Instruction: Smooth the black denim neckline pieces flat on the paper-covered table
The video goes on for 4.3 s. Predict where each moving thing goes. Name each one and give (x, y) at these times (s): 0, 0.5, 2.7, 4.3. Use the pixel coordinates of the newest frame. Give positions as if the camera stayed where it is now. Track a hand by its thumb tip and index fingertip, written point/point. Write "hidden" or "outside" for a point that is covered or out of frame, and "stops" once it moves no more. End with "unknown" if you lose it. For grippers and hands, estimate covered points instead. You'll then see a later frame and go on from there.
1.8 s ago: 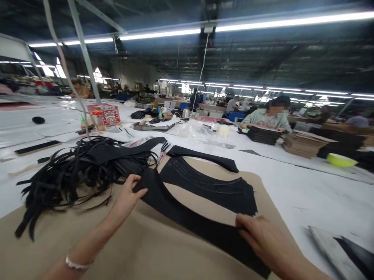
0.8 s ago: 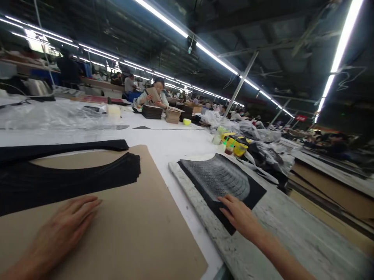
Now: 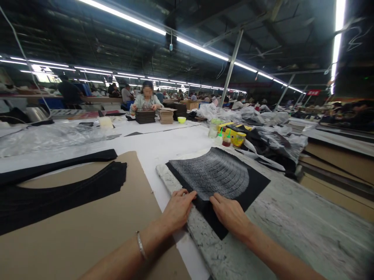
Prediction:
black denim neckline piece with gray edge: (194, 198) (193, 197) (308, 165) outside
left hand: (190, 203)/(198, 195) (189, 201)/(198, 192) (215, 205)/(218, 203) unknown
right hand: (216, 203)/(213, 206) (213, 211)/(209, 207) (310, 154)/(297, 159) unknown

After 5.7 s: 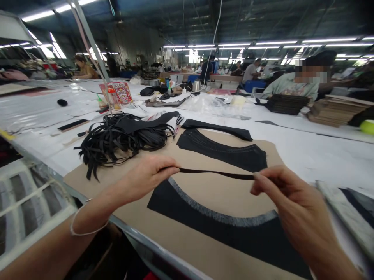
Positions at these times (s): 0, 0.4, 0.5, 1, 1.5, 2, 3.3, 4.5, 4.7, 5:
thin black fabric strip: (215, 173) (252, 242) (264, 264) (226, 245) (219, 218) (220, 218) (219, 218) (220, 219) stops
left hand: (179, 172)/(183, 175) outside outside (214, 236)/(213, 238) (207, 211)/(209, 213) (207, 211)/(211, 213) (207, 211)/(211, 216) (208, 211)/(211, 212) (212, 217)/(221, 220) (221, 237)/(229, 229)

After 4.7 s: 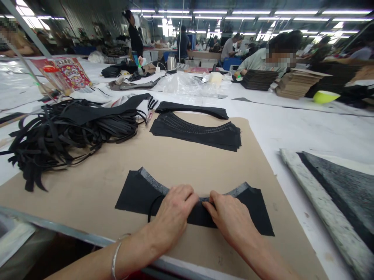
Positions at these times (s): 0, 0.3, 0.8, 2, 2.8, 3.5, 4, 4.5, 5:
thin black fabric strip: (198, 204) (197, 204) (195, 204) (192, 204) (193, 204) (195, 205) (195, 204) (199, 203) (190, 201)
left hand: (186, 203)/(195, 203) (196, 219)/(204, 210) (195, 220)/(205, 210) (190, 219)/(211, 206) (194, 217)/(216, 205) (202, 217)/(215, 206) (199, 215)/(216, 207) (204, 222)/(210, 201) (156, 198)/(160, 198)
right hand: (208, 200)/(212, 207) (209, 201)/(213, 207) (211, 199)/(213, 205) (240, 199)/(239, 201) (243, 196)/(247, 193) (249, 191)/(252, 195) (247, 190)/(251, 189) (233, 195)/(235, 193) (202, 212)/(191, 203)

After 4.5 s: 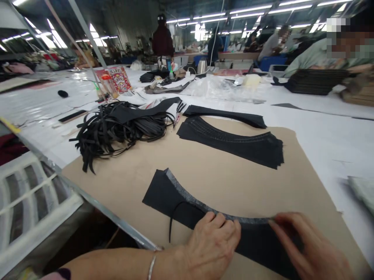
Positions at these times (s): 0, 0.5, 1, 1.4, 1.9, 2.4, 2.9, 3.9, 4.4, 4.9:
thin black fabric strip: (228, 222) (218, 218) (218, 220) (221, 221) (222, 221) (215, 218) (213, 217) (200, 210) (200, 209) (202, 211)
left hand: (234, 247)/(242, 224) (181, 203)/(185, 204) (185, 201)/(188, 199) (184, 196)/(186, 196) (185, 196)/(185, 193) (173, 182)/(176, 181) (174, 181)/(175, 179) (167, 174)/(172, 172) (164, 172)/(169, 173) (158, 180)/(170, 181)
right hand: (276, 226)/(277, 223) (232, 235)/(219, 220) (230, 235)/(211, 219) (229, 237)/(207, 215) (225, 237)/(202, 214) (203, 228)/(188, 204) (202, 221)/(188, 204) (185, 211)/(176, 191) (187, 209)/(175, 190) (186, 207)/(175, 192)

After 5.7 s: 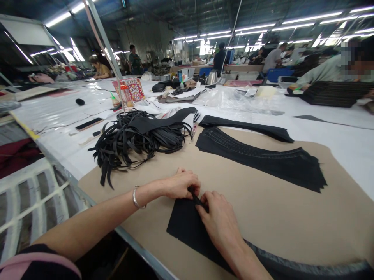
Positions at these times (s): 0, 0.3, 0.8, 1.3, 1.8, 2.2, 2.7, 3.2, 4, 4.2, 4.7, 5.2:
black denim neckline piece with gray edge: (240, 257) (239, 257) (243, 257) (245, 257) (241, 253) (240, 253) (241, 265) (266, 276) (269, 279) (270, 279) (271, 279) outside
left hand: (191, 197)/(195, 198) (191, 196)/(196, 199) (189, 193)/(195, 201) (181, 203)/(194, 203) (180, 205)/(192, 202) (181, 209)/(192, 201) (180, 210)/(192, 203) (203, 216)/(214, 212) (205, 218)/(215, 222) (204, 221)/(217, 223) (206, 227)/(221, 228) (203, 233)/(227, 233)
right hand: (204, 205)/(202, 205) (207, 208)/(200, 205) (207, 215)/(195, 209) (208, 216)/(195, 204) (204, 213)/(192, 197) (201, 208)/(189, 194) (205, 206)/(198, 187) (217, 223)/(212, 218) (225, 231)/(221, 231) (230, 235)/(225, 238) (244, 246)/(233, 248) (264, 260)/(253, 264)

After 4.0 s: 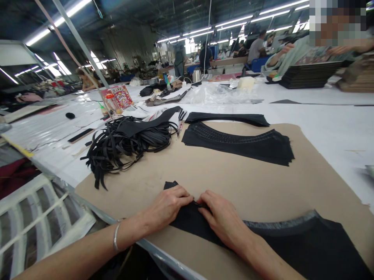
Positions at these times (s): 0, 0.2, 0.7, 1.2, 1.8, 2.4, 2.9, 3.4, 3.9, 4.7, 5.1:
black denim neckline piece with gray edge: (240, 240) (240, 239) (242, 239) (245, 244) (251, 245) (254, 252) (223, 250) (233, 260) (241, 268) (257, 278) outside
left hand: (186, 200)/(195, 203) (184, 203)/(197, 203) (186, 207)/(199, 206) (184, 213)/(205, 209) (195, 220)/(218, 217) (219, 243)/(236, 229) (209, 230)/(224, 222) (207, 242)/(226, 234) (223, 247)/(242, 240) (232, 262)/(251, 251) (253, 274)/(274, 261)
right hand: (203, 208)/(200, 209) (207, 210)/(202, 213) (217, 216)/(209, 220) (232, 224)/(224, 228) (249, 231)/(243, 237) (249, 235)/(243, 240) (223, 227)/(220, 231) (245, 247)/(240, 253) (259, 256)/(245, 256) (284, 272)/(280, 279) (290, 276)/outside

